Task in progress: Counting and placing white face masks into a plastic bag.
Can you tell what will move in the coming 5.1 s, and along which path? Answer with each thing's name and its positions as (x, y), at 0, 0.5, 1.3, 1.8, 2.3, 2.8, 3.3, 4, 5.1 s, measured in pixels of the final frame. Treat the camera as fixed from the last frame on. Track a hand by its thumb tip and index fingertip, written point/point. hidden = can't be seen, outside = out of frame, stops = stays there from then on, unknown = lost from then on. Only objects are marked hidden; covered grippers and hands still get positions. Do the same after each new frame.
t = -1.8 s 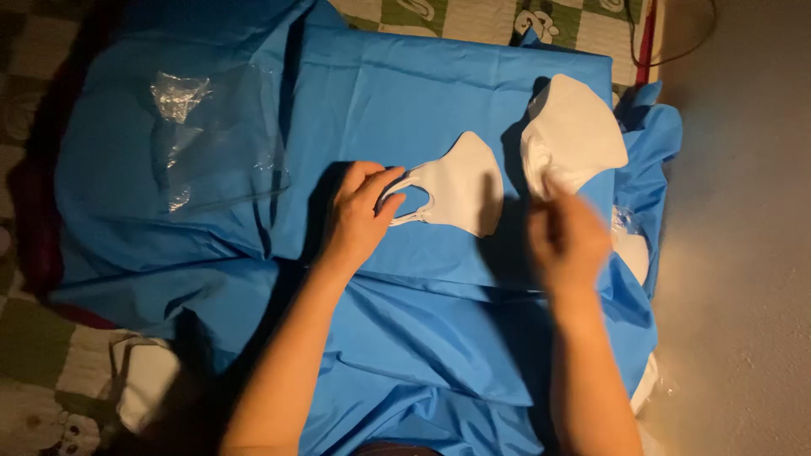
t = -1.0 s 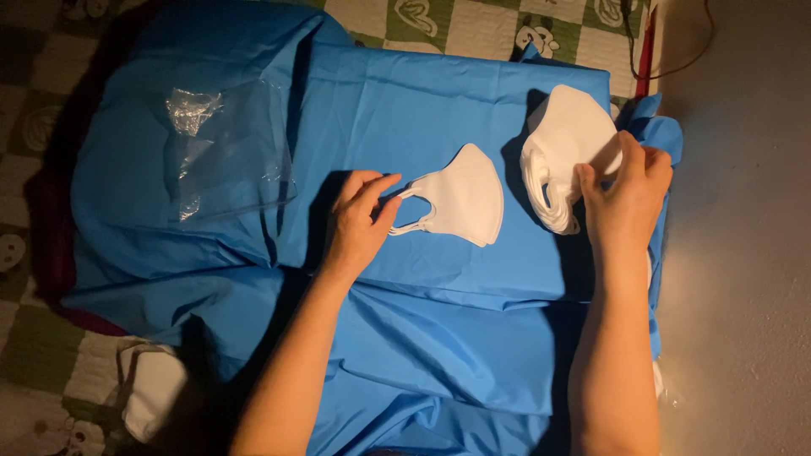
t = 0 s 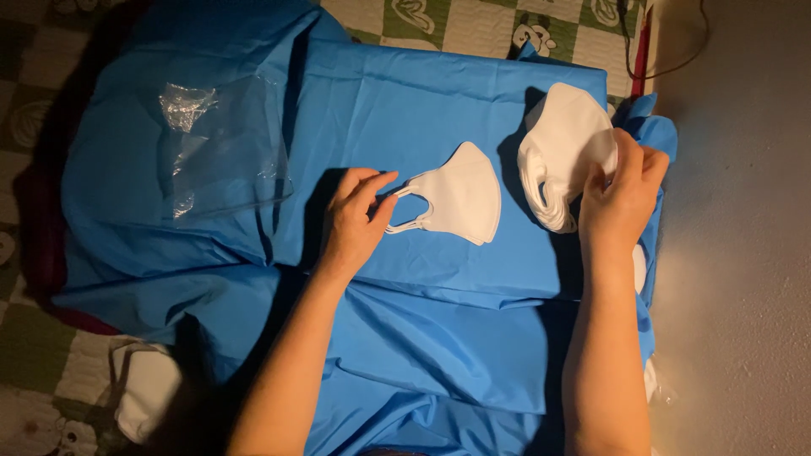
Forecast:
white face mask: (569, 137) (569, 140) (464, 190) (463, 194) (464, 192) (464, 192) (464, 192) hidden hidden
white face mask: hidden hidden (575, 143) (575, 143) (575, 143) (574, 135) (570, 137) (485, 172) (464, 191)
left hand: (392, 197)/(395, 174) (396, 196)/(393, 173) (399, 195)/(404, 172) (402, 203)/(405, 183) (403, 199)/(402, 178) (401, 195)/(402, 177) (401, 198)/(401, 178) (414, 199)/(406, 158) (408, 204)/(405, 179)
right hand: (602, 175)/(616, 133) (617, 167)/(616, 172) (500, 236)/(488, 210) (489, 233)/(488, 220) (608, 175)/(629, 148) (586, 170)/(626, 132) (606, 166)/(613, 144) (515, 210)/(548, 162) (550, 210)/(551, 191)

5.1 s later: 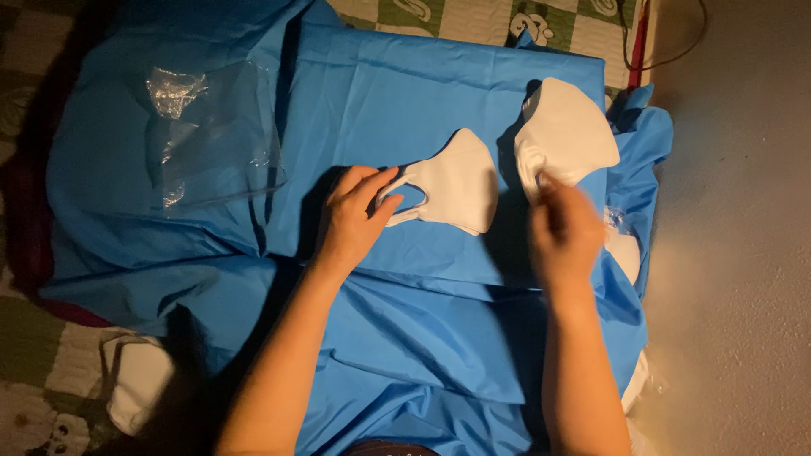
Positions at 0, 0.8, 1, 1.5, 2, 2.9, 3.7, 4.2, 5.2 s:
white face mask: (568, 129) (565, 124) (566, 124) (566, 124) (564, 123) (503, 177) (470, 184) stops
left hand: (398, 193)/(396, 167) (391, 188)/(392, 168) (392, 188)/(393, 168) (393, 189)/(395, 168) (391, 189)/(392, 169) (419, 221)/(404, 150) (403, 188)/(413, 168) (412, 198)/(417, 169) (409, 192)/(411, 166)
right hand: (541, 200)/(542, 180) (579, 162)/(614, 125) (579, 163)/(617, 129) (577, 162)/(627, 123) (591, 163)/(614, 117) (529, 213)/(540, 196) (512, 223)/(503, 191) (503, 228)/(505, 214) (602, 168)/(633, 123)

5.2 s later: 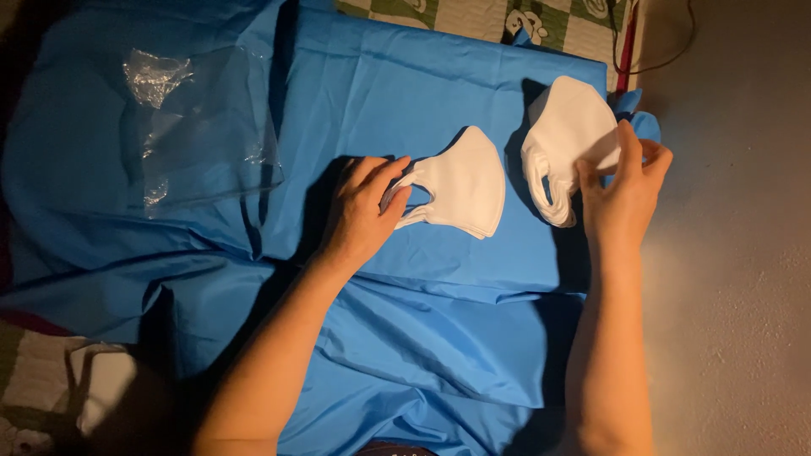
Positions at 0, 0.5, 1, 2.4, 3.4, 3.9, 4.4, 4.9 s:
white face mask: (572, 129) (571, 136) (493, 171) (468, 185) (468, 185) hidden hidden hidden
white face mask: hidden hidden (578, 137) (578, 137) (575, 139) (490, 180) (468, 184) (468, 183)
left hand: (403, 186)/(407, 159) (412, 189)/(406, 155) (428, 207)/(427, 157) (411, 190)/(407, 160) (410, 188)/(404, 156) (414, 198)/(415, 156) (405, 190)/(411, 164) (395, 188)/(412, 169)
right hand: (588, 168)/(621, 127) (613, 158)/(610, 157) (515, 211)/(537, 184) (593, 184)/(608, 158) (621, 171)/(625, 172) (517, 219)/(550, 175) (495, 220)/(497, 194) (496, 217)/(496, 190)

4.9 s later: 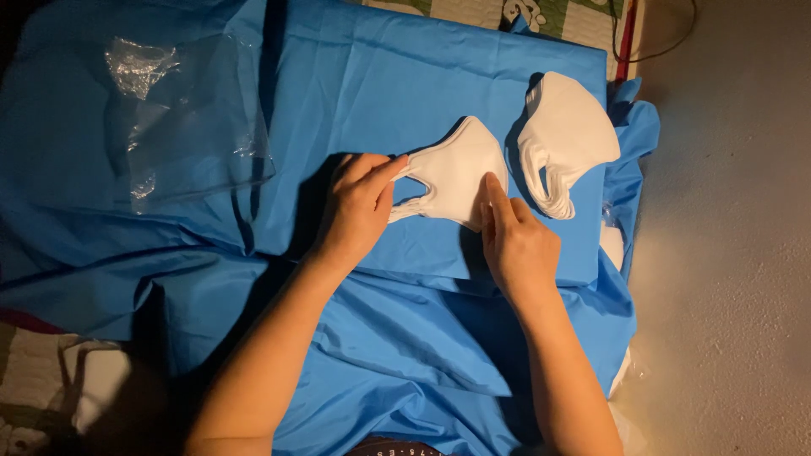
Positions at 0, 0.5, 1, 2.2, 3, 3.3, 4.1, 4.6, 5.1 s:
white face mask: (570, 125) (570, 125) (568, 122) (475, 167) (461, 175) stops
white face mask: hidden hidden hidden (568, 130) (568, 130) (568, 130) (568, 130) (567, 127) (555, 153)
left hand: (387, 177)/(404, 157) (403, 181)/(400, 151) (399, 177)/(399, 153) (400, 184)/(395, 139) (393, 184)/(406, 158) (393, 187)/(404, 160) (394, 176)/(396, 150) (394, 178)/(398, 153) (401, 202)/(406, 142)
right hand: (490, 205)/(490, 178) (550, 193)/(562, 163) (576, 156)/(612, 116) (505, 208)/(536, 167) (493, 212)/(488, 191) (493, 215)/(489, 193) (579, 164)/(627, 118) (591, 166)/(614, 132) (593, 193)/(615, 185)

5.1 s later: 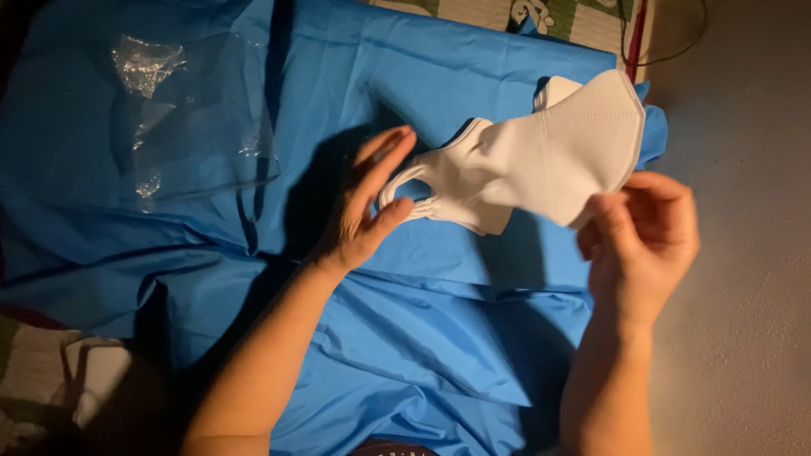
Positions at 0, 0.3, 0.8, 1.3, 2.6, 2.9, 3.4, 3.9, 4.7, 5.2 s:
white face mask: (566, 152) (499, 168) (472, 173) (470, 173) (472, 177) (472, 177) (472, 177) hidden hidden hidden
white face mask: hidden (579, 126) (579, 126) (579, 126) (575, 124) (574, 124) (569, 137) (493, 168) (471, 173) (474, 176)
left hand: (407, 200)/(412, 139) (417, 199)/(412, 142) (401, 185)/(413, 158) (397, 181)/(411, 157) (400, 177)/(402, 150) (400, 179)/(402, 152) (410, 181)/(405, 149) (423, 208)/(415, 148) (401, 184)/(415, 152) (411, 188)/(412, 150)
right hand: (603, 193)/(626, 185) (531, 208)/(564, 168) (510, 214)/(497, 194) (510, 211)/(492, 195) (582, 160)/(635, 115) (589, 163)/(620, 108) (623, 157)/(620, 159) (530, 201)/(554, 168) (506, 199)/(491, 188) (546, 187)/(547, 168)

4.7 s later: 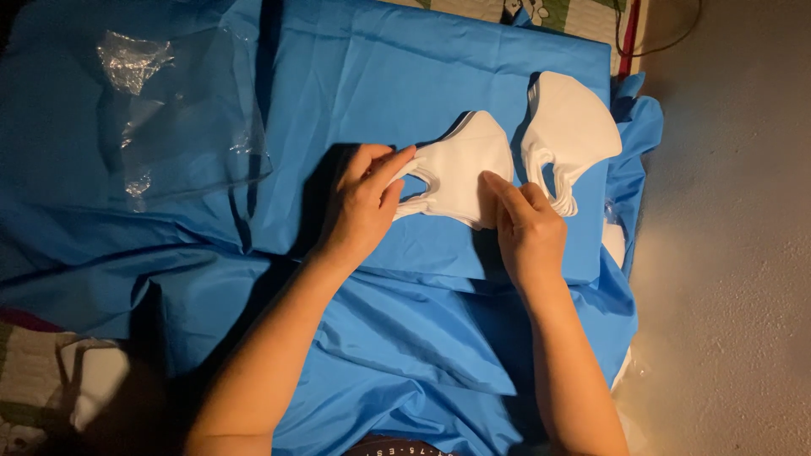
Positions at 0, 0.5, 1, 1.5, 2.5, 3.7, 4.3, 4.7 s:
white face mask: (573, 123) (573, 123) (573, 123) (574, 121) (476, 162) (469, 171) stops
left hand: (397, 179)/(411, 147) (407, 183)/(408, 145) (407, 177)/(402, 145) (408, 178)/(404, 148) (401, 176)/(398, 133) (405, 181)/(408, 147) (405, 172)/(399, 141) (403, 172)/(399, 142)
right hand: (503, 193)/(487, 183) (542, 181)/(543, 162) (584, 158)/(639, 103) (589, 153)/(622, 110) (509, 197)/(538, 160) (513, 200)/(512, 176) (591, 147)/(629, 101) (587, 151)/(617, 102)

